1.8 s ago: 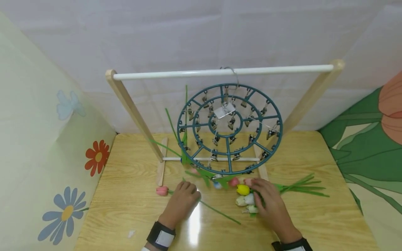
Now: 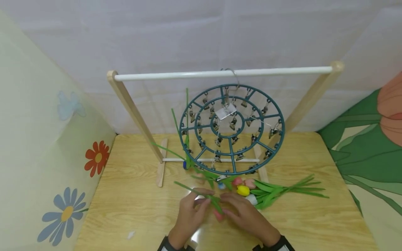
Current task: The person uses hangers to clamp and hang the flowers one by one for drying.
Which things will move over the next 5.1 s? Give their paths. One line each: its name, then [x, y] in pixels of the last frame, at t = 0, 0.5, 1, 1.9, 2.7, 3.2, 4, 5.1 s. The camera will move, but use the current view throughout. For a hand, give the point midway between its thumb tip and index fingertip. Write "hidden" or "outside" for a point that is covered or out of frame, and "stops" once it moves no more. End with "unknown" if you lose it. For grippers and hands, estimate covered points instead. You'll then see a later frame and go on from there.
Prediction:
pink tulip: [206, 195] [205, 191] [201, 191] [204, 192] [208, 179] [206, 175] [203, 173] [188, 169]
left hand: [219, 197] [215, 191] [220, 192] [225, 196] [231, 192] [233, 192] [229, 189] [205, 176]
right hand: [229, 206] [234, 210] [233, 205] [257, 175] [240, 184] [232, 183] [229, 183] [265, 186]

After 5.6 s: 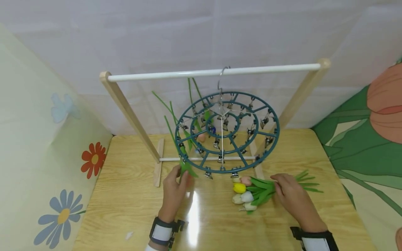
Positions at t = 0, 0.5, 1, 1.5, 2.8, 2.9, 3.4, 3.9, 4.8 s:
pink tulip: [185, 165] [186, 167] [195, 168] stops
light blue tulip: [271, 190] [271, 190] [274, 187] [266, 187] [247, 186] [242, 186] [203, 172] [202, 177] [201, 174]
left hand: [195, 169] [196, 171] [194, 178] [218, 189] [235, 191] [233, 190] [224, 189] [218, 186] [220, 182]
right hand: [282, 182] [288, 187] [286, 185] [277, 185] [244, 198] [244, 206] [242, 183] [225, 174] [226, 178]

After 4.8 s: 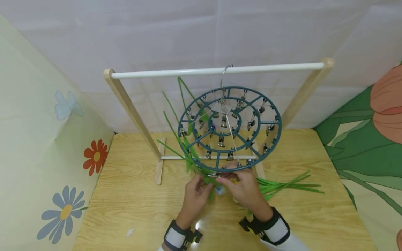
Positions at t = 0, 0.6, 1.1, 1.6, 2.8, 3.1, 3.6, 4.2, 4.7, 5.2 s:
yellow tulip: [270, 187] [270, 187] [270, 187] [270, 187] [270, 187] [270, 187] [274, 196] [273, 190] [274, 195] [251, 194]
left hand: [221, 181] [222, 181] [219, 178] [210, 176] [202, 182] [200, 184] [202, 188] [213, 195] [233, 197] [241, 193]
right hand: [226, 177] [223, 176] [220, 180] [226, 186] [280, 184] [286, 190] [287, 190] [279, 185] [277, 189] [256, 190]

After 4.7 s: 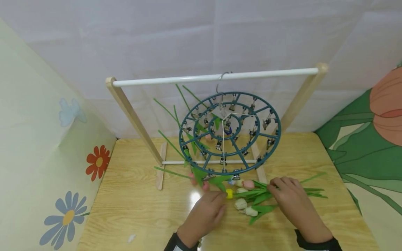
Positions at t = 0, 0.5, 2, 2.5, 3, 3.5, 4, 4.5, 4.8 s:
yellow tulip: [264, 190] [245, 195] [205, 183] [204, 180] [203, 181] [199, 178] [197, 176] [195, 176] [222, 182]
left hand: [234, 201] [242, 197] [224, 193] [223, 193] [223, 191] [221, 191] [217, 186] [210, 184] [208, 184]
right hand: [279, 193] [257, 194] [240, 174] [237, 182] [227, 184] [224, 184] [221, 186] [254, 182] [278, 179]

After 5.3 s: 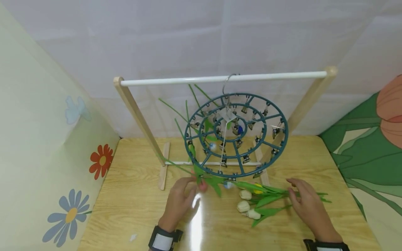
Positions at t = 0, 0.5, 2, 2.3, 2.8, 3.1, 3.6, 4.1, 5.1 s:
round teal clip hanger: [236, 135] [236, 135] [236, 135] [236, 135] [236, 135] [236, 135] [236, 135] [233, 134] [228, 135]
white tulip: [270, 199] [270, 199] [274, 198] [268, 199] [250, 199] [242, 199] [224, 192] [215, 185] [212, 185]
left hand: [204, 184] [205, 187] [238, 208] [248, 206] [251, 207] [244, 206] [234, 199] [228, 199] [228, 195]
right hand: [296, 185] [298, 198] [296, 200] [287, 201] [266, 198] [261, 206] [279, 179] [265, 171] [238, 183]

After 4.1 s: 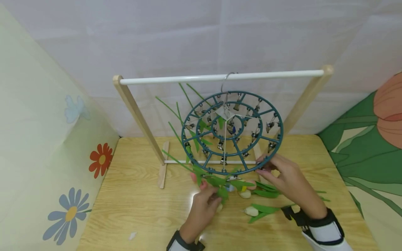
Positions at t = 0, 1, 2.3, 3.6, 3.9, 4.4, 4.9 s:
white tulip: [217, 184] [214, 184] [204, 179] [190, 174] [187, 170] [195, 174] [195, 174]
left hand: [230, 197] [230, 193] [227, 188] [202, 178] [199, 176] [196, 185] [207, 199]
right hand: [265, 168] [239, 181] [225, 181] [275, 185] [286, 184] [299, 192] [298, 209]

